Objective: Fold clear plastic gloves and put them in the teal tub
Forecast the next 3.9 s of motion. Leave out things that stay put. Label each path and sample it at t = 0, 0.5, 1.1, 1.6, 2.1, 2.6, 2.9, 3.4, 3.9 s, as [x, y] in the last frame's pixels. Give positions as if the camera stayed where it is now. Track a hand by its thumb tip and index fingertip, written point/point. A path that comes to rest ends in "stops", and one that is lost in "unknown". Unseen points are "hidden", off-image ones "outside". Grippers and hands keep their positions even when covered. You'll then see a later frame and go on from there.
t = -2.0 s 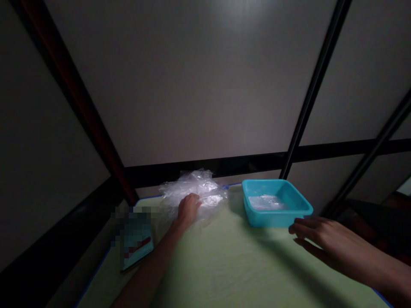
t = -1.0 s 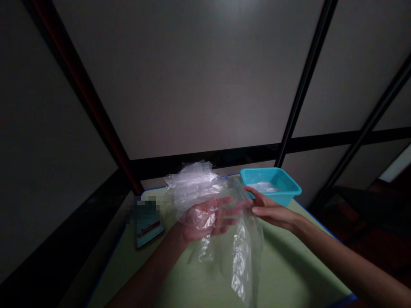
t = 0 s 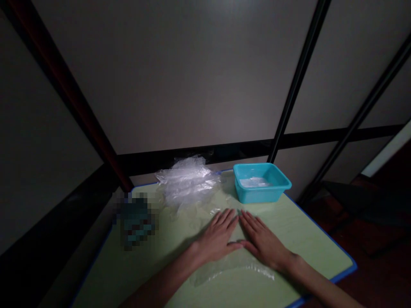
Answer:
clear plastic glove: [232, 252] [230, 250] [225, 251] [227, 254] [232, 252] [233, 252] [234, 251] [231, 242] [225, 242]
left hand: [242, 246]/[241, 219] [224, 224]/[227, 208] [215, 212]/[219, 214] [227, 241]/[234, 220] [226, 255]/[227, 220] [232, 246]/[231, 217] [234, 255]/[237, 227] [221, 247]/[225, 242] [208, 232]/[213, 229]
right hand: [244, 241]/[239, 216] [257, 226]/[250, 213] [260, 227]/[253, 226] [250, 238]/[241, 219] [260, 248]/[254, 218] [252, 252]/[244, 222] [258, 261]/[248, 245] [226, 279]/[221, 278] [232, 251]/[227, 239]

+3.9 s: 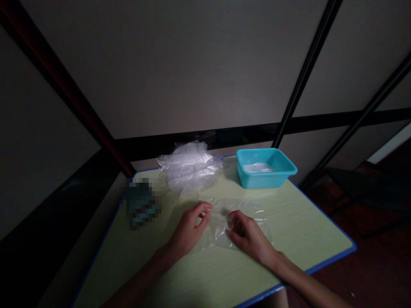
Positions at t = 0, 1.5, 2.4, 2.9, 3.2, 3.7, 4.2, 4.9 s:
clear plastic glove: [226, 224] [233, 239] [233, 241] [233, 236] [233, 237] [232, 220] [230, 212] [230, 207]
left hand: [210, 215]/[215, 212] [224, 251]/[222, 217] [210, 247]/[219, 238] [218, 251]/[225, 246] [218, 248]/[225, 247] unknown
right hand: [233, 232]/[228, 221] [248, 254]/[236, 218] [276, 285]/[261, 273] [273, 280]/[254, 255] [262, 252]/[245, 237] [252, 220]/[249, 230] [247, 208]/[248, 207] [256, 210]/[252, 199]

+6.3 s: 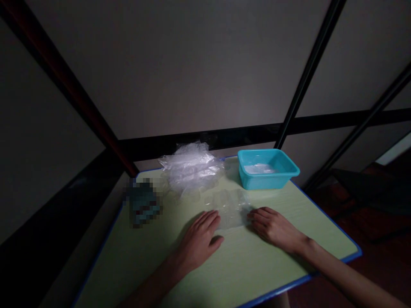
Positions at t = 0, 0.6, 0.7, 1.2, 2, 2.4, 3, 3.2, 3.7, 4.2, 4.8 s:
clear plastic glove: [230, 210] [236, 213] [235, 215] [237, 235] [237, 236] [238, 233] [237, 232] [237, 233] [237, 234] [236, 233] [233, 231]
left hand: [220, 238]/[223, 219] [217, 191]/[215, 197] [222, 185]/[219, 190] [232, 202]/[234, 193] [218, 231]/[221, 210] [218, 218]/[223, 222] [218, 220]/[221, 224] [217, 220]/[222, 224] [216, 221]/[221, 225] [209, 221]/[215, 225] [210, 221]/[215, 226]
right hand: [254, 226]/[253, 228] [264, 213]/[262, 218] [264, 215]/[264, 217] [267, 230]/[264, 232] [248, 226]/[238, 206] [271, 252]/[270, 254] [272, 252]/[267, 257] [272, 251]/[266, 255] [261, 234]/[252, 232] [270, 253]/[265, 253] [267, 244]/[255, 242]

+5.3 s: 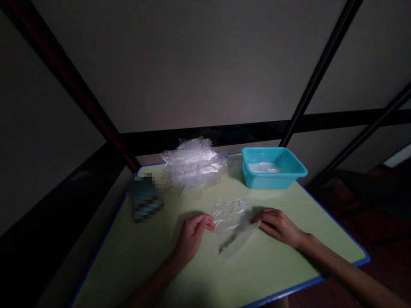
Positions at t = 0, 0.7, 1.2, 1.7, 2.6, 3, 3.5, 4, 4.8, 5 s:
clear plastic glove: [234, 222] [231, 214] [233, 213] [232, 214] [230, 217] [228, 209] [224, 206] stops
left hand: [209, 217]/[213, 223] [208, 216]/[209, 215] [253, 233]/[242, 203] [224, 232]/[226, 206] [222, 238]/[230, 230] [218, 222]/[221, 208] [217, 214]/[213, 194] [219, 218]/[221, 198] [223, 238]/[222, 207] [219, 228]/[220, 202]
right hand: [258, 225]/[252, 224] [252, 209]/[248, 196] [244, 218]/[237, 200] [246, 214]/[238, 196] [247, 232]/[245, 232] [240, 203]/[239, 208] [232, 203]/[226, 194] [225, 220]/[220, 197] [224, 226]/[217, 201] [231, 221]/[223, 208]

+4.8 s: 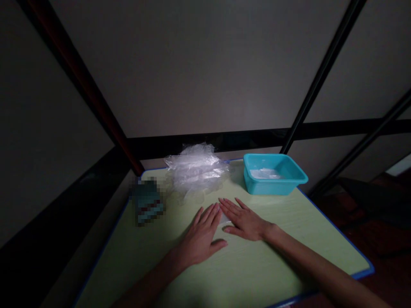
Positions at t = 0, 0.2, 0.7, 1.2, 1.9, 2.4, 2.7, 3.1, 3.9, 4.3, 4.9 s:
clear plastic glove: [224, 216] [225, 213] [232, 209] [254, 198] [277, 170] [271, 177] [271, 178] [271, 172] hidden hidden hidden
clear plastic glove: hidden hidden hidden hidden hidden hidden hidden hidden [197, 169] [222, 190] [236, 225]
left hand: [225, 244]/[224, 212] [221, 234]/[223, 207] [226, 211]/[228, 215] [249, 193]/[247, 198] [252, 175]/[245, 180] [251, 176]/[244, 181] [250, 175]/[244, 180] [252, 175]/[246, 181] [211, 201]/[207, 199] [213, 196]/[217, 191] unknown
right hand: [226, 232]/[219, 206] [233, 227]/[226, 214] [240, 203]/[240, 204] [260, 197]/[259, 197] [284, 164]/[282, 167] [280, 184]/[273, 179] [280, 182]/[274, 179] [276, 166]/[273, 167] [196, 166]/[197, 165] [227, 176]/[231, 183] [246, 204]/[246, 194]

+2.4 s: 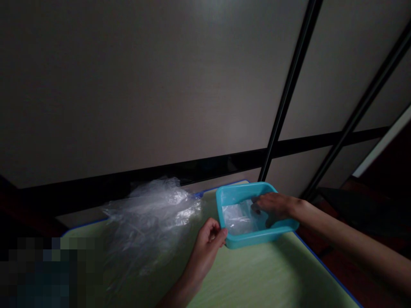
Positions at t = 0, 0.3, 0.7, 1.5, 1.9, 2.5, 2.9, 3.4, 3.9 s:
clear plastic glove: hidden hidden hidden [150, 223] [172, 289] outside outside outside outside
left hand: [227, 229]/[219, 237] [227, 228]/[219, 235] [228, 228]/[221, 235] [164, 291]/[159, 286] [163, 291]/[169, 281] unknown
right hand: [268, 223]/[259, 216] [267, 220]/[260, 215] [259, 205]/[256, 206] [147, 220]/[151, 216] [181, 256]/[190, 264] outside/[218, 277] [241, 291]/[244, 282] [243, 307]/[236, 276] [232, 265]/[224, 258]

